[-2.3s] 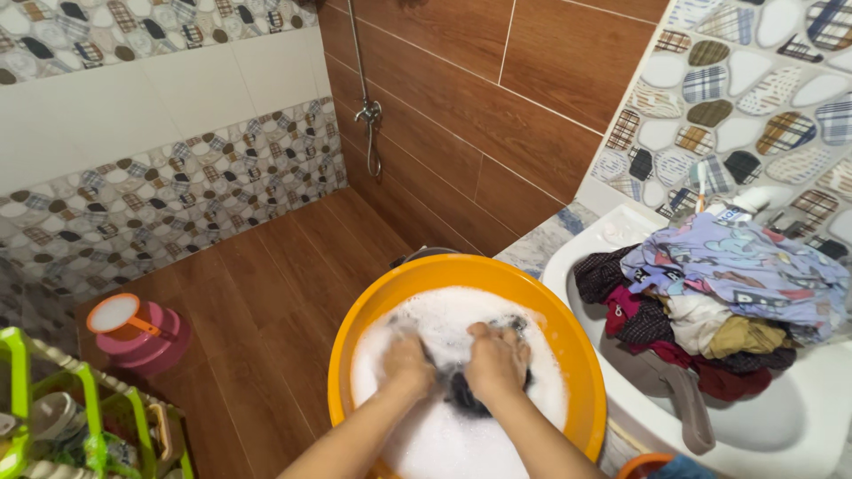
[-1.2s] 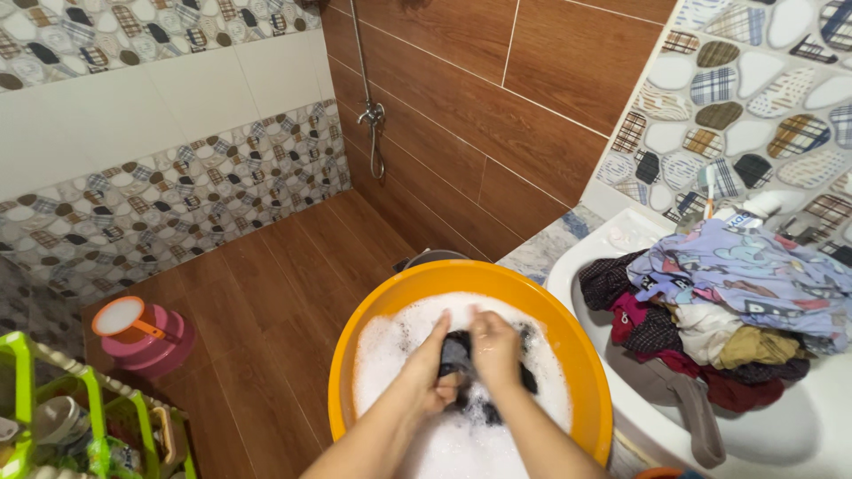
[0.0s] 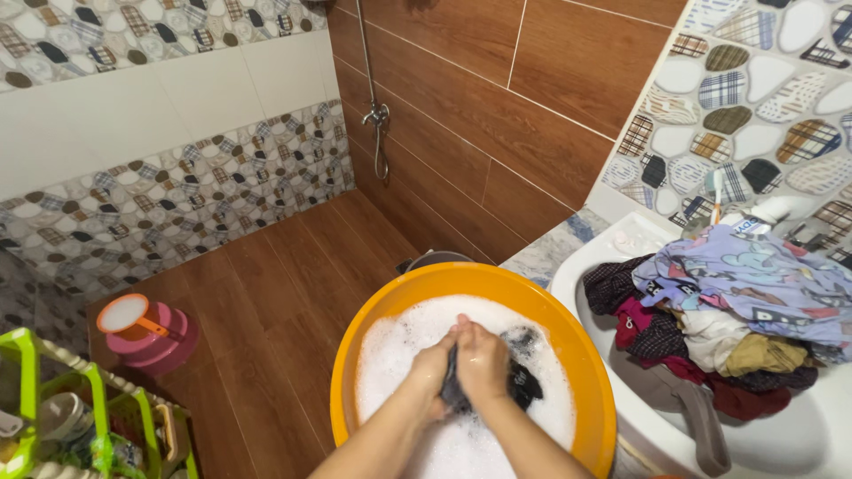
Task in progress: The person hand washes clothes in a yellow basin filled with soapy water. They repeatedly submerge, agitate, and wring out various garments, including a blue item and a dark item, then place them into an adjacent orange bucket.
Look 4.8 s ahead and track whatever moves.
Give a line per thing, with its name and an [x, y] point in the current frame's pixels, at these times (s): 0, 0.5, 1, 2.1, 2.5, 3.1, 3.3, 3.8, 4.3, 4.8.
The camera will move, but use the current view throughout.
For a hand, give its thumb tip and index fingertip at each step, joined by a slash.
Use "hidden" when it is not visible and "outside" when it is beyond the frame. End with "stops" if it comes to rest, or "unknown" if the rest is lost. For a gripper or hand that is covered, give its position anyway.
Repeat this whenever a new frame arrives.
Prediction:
dark wet sock: [453, 378] [454, 351] [433, 369] [454, 352] [448, 367] [466, 382] [455, 391] [469, 363] [465, 339] [462, 382]
left hand: [449, 329]/[466, 346] [439, 384]/[427, 366] [442, 334]/[461, 345] [424, 338]/[422, 339] [459, 339]/[473, 344] [453, 337]/[473, 354] [447, 335]/[472, 349] [453, 383]/[465, 352] [449, 324]/[448, 334] [449, 334]/[468, 343]
right hand: [465, 321]/[461, 334] [470, 364]/[479, 340] [433, 337]/[429, 345] [482, 368]/[483, 349] [450, 334]/[446, 333] [457, 317]/[458, 325] [454, 334]/[454, 340] [476, 381]/[482, 345] [492, 334]/[485, 336] [453, 325]/[466, 341]

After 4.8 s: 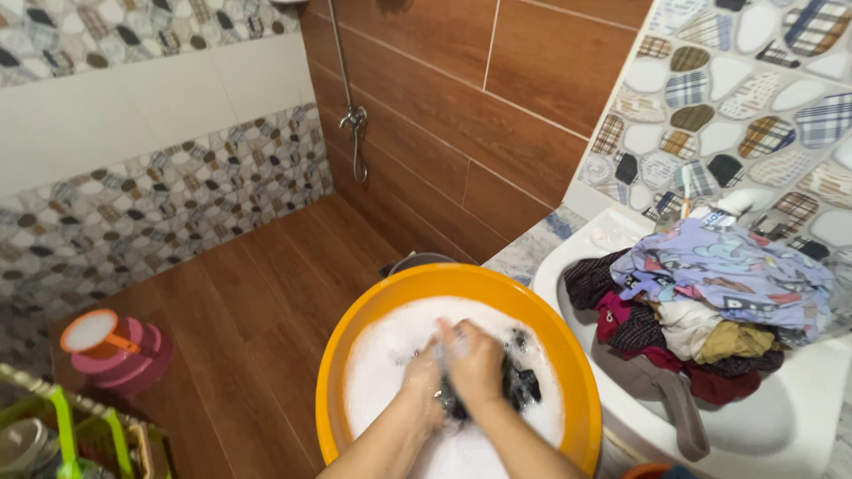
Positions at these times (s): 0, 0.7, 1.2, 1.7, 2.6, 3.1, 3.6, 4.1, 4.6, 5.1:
dark wet sock: [449, 383] [443, 389] [453, 355] [457, 387] [433, 362] [441, 338] [454, 368] [436, 371] [434, 367] [438, 337]
left hand: [435, 337]/[453, 344] [423, 416]/[422, 399] [441, 339]/[450, 345] [447, 348]/[466, 355] [415, 345]/[423, 345] [408, 327]/[413, 330] [444, 341]/[455, 351] [445, 326]/[461, 336] [418, 375]/[409, 364] [409, 319]/[420, 321]
right hand: [438, 327]/[451, 342] [444, 401]/[432, 364] [474, 335]/[467, 322] [436, 324]/[453, 344] [442, 378]/[455, 353] [480, 341]/[477, 323] [433, 320]/[442, 331] [432, 316]/[436, 329] [462, 370]/[460, 340] [477, 343]/[471, 336]

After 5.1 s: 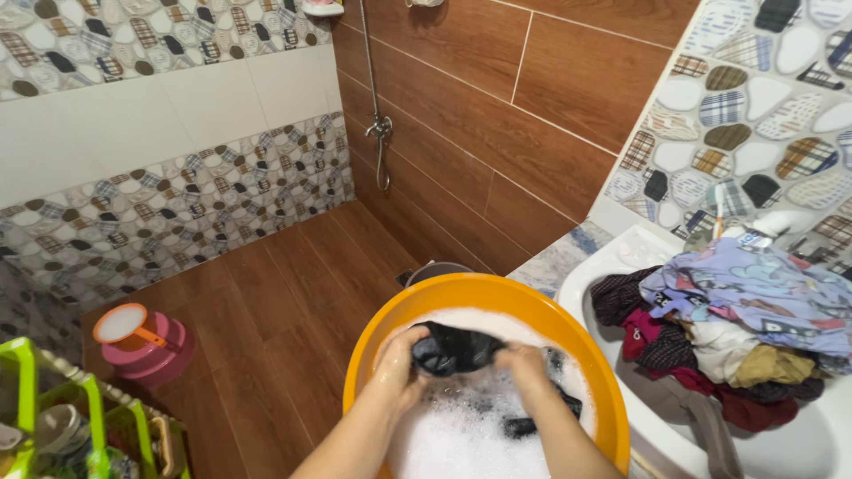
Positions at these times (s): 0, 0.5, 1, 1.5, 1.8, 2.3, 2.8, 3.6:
dark wet sock: [455, 349] [468, 379] [476, 380] [457, 354] [452, 350] [474, 348] [497, 339] [475, 370]
left hand: [428, 329]/[438, 332] [458, 355]/[479, 367] [466, 352]/[483, 366] [420, 349]/[415, 338] [452, 342]/[428, 342] [420, 325]/[424, 338] [451, 320]/[479, 342] [472, 333]/[487, 341]
right hand: [495, 356]/[488, 348] [464, 334]/[471, 351] [470, 322]/[478, 343] [496, 365]/[492, 341] [482, 382]/[476, 353] [513, 331]/[522, 328] [532, 331]/[512, 307] [483, 326]/[480, 326]

